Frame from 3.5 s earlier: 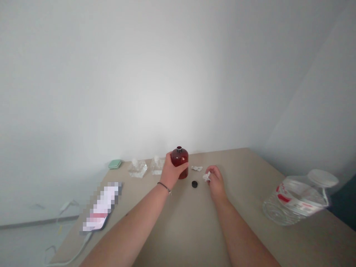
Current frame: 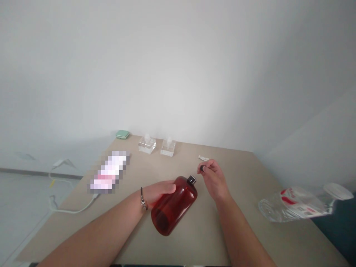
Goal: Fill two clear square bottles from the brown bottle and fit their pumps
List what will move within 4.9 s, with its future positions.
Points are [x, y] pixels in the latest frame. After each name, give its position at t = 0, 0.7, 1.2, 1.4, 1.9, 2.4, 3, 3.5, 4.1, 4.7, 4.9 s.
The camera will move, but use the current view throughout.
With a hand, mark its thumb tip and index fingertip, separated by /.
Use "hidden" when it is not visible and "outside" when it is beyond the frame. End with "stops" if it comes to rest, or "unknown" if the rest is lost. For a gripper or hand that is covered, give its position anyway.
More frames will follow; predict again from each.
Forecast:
brown bottle: hidden [175, 209] [173, 213] [174, 213] [177, 214] [179, 203] [176, 193] [176, 202] [178, 191] [176, 179] [175, 176]
black screw cap: [202, 168] [195, 187] [196, 192] [195, 190] [198, 193] [192, 177] [188, 170] [190, 176] [186, 166] [182, 161] [181, 161]
larger crumpled white tissue: hidden [213, 169] [213, 169] [213, 169] [213, 169] [213, 169] [213, 169] [213, 169] [203, 166] [191, 164] [187, 162]
right hand: [202, 165]/[202, 166] [198, 190]/[191, 180] [199, 194]/[192, 185] [199, 190]/[195, 190] [200, 180]/[200, 192] [195, 176]/[190, 172] [191, 167]/[181, 167] [193, 174]/[182, 172] [204, 161]/[198, 159] [193, 168]/[190, 164] [188, 173]/[184, 163]

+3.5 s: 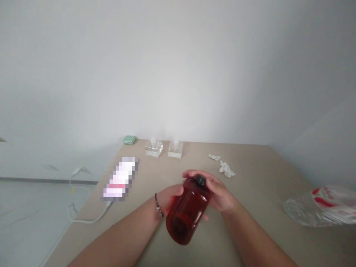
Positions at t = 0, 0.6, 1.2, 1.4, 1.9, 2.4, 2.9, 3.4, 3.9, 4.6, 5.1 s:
brown bottle: [188, 211] [189, 197] [186, 184] [185, 180] [189, 187] [192, 199] [196, 188] [196, 190] [196, 187] [195, 196] [189, 187]
black screw cap: [201, 180] [196, 169] [191, 164] [190, 164] [194, 169] [199, 173] [205, 162] [211, 163] [212, 163] [201, 168] [191, 159]
larger crumpled white tissue: [226, 170] [214, 168] [202, 167] [196, 166] [199, 170] [194, 168] hidden hidden hidden [195, 164] [198, 159]
left hand: [182, 189]/[204, 190] [189, 185]/[195, 180] [196, 183]/[187, 166] [195, 184]/[184, 165] [198, 192]/[189, 169] [193, 191]/[191, 175] [199, 194]/[195, 176] [191, 182]/[193, 178] [191, 186]/[194, 181] [200, 199]/[191, 171] [187, 177]/[185, 163]
right hand: [205, 179]/[192, 177] [216, 162]/[209, 160] [203, 171]/[200, 166] [198, 177]/[193, 166] [200, 178]/[196, 167] [196, 193]/[196, 169] [210, 177]/[207, 163] [210, 171]/[206, 165] [217, 172]/[207, 163] [211, 173]/[200, 166] [206, 172]/[198, 161]

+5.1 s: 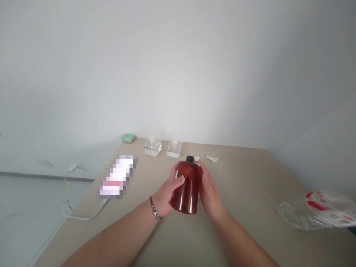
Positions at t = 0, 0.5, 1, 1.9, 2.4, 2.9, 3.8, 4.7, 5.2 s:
brown bottle: [186, 187] [175, 176] [179, 183] [177, 176] [183, 189] [179, 185] [173, 176] [181, 185] [180, 181]
black screw cap: [190, 159] [177, 154] [186, 162] [178, 155] [181, 156] [183, 158] [171, 155] [181, 160] [185, 157]
larger crumpled white tissue: [197, 159] [172, 180] [173, 179] [170, 180] [191, 162] [192, 162] [166, 187] [187, 160] [188, 160]
left hand: [186, 177]/[183, 163] [172, 160]/[186, 171] [172, 163]/[189, 170] [168, 159]/[188, 171] [183, 171]/[190, 168] [175, 166]/[185, 170] [167, 160]/[181, 171] [180, 170]/[189, 173] [177, 165]/[185, 166]
right hand: [204, 172]/[196, 162] [176, 216]/[171, 183] [177, 206]/[171, 179] [177, 217]/[169, 185] [193, 189]/[192, 165] [195, 189]/[193, 165] [177, 225]/[167, 189] [192, 181]/[189, 162] unknown

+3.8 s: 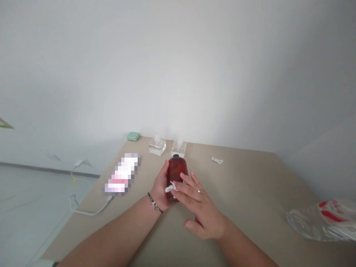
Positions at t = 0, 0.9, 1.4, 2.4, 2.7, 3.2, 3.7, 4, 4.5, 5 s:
brown bottle: [177, 177] [186, 186] [184, 182] [184, 185] [188, 186] [176, 175] [180, 175] [176, 170] [177, 169] [182, 172]
black screw cap: [176, 156] [186, 161] [191, 158] [190, 159] [186, 159] [168, 151] [166, 159] [165, 165] [168, 165] [172, 169]
larger crumpled white tissue: [171, 188] [195, 162] [196, 163] [199, 164] [198, 160] [195, 170] [192, 182] [190, 190] [196, 184] [195, 185]
left hand: [172, 160]/[186, 172] [185, 171]/[194, 174] [182, 166]/[190, 167] [183, 166]/[194, 168] [185, 168]/[188, 168] [172, 165]/[174, 159] [179, 183]/[172, 160] [185, 185]/[162, 158] [186, 183]/[164, 158] [189, 190]/[171, 160]
right hand: [182, 227]/[173, 190] [197, 183]/[195, 163] unknown

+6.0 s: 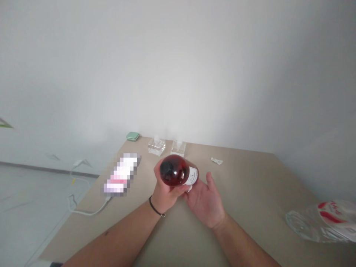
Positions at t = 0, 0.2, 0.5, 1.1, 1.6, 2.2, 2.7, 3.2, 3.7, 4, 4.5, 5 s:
brown bottle: [178, 171] [175, 168] [175, 168] [177, 170] [177, 169] [191, 177] [200, 149] [195, 147] stops
black screw cap: [166, 169] [162, 165] [163, 166] [164, 165] [177, 160] [198, 167] [209, 138] [198, 135] stops
larger crumpled white tissue: [189, 189] [190, 187] [194, 181] [187, 190] [208, 176] [215, 176] stops
clear square bottle: [157, 146] [157, 146] [157, 146] [157, 146] [157, 146] [157, 146] [157, 146] [158, 145] [166, 146] stops
left hand: [187, 186]/[165, 161] [184, 182]/[162, 159] [183, 181]/[162, 159] [184, 182]/[164, 160] [185, 181]/[168, 157] [198, 191]/[189, 164] [160, 156]/[150, 142] [161, 152]/[151, 140] [166, 154]/[159, 142] [166, 154]/[160, 142] [172, 154]/[159, 143] [171, 154]/[160, 142]
right hand: [205, 169]/[185, 167] [208, 170]/[187, 167] [215, 169]/[193, 164] [202, 172]/[181, 170] [218, 165]/[206, 166] [195, 186]/[201, 163] [198, 148]/[214, 134] [191, 144]/[205, 131] [192, 146]/[202, 135] [192, 145]/[200, 137] [186, 152]/[205, 138] [186, 152]/[205, 140]

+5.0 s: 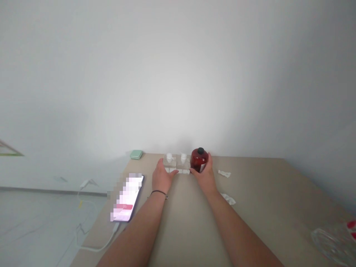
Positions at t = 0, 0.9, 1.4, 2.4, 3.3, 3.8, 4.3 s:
left hand: [175, 170]/[163, 159] [185, 193]/[185, 178] [148, 260]/[156, 244] [130, 229]/[124, 207] stops
right hand: [191, 168]/[209, 153] [214, 188]/[212, 189] stops

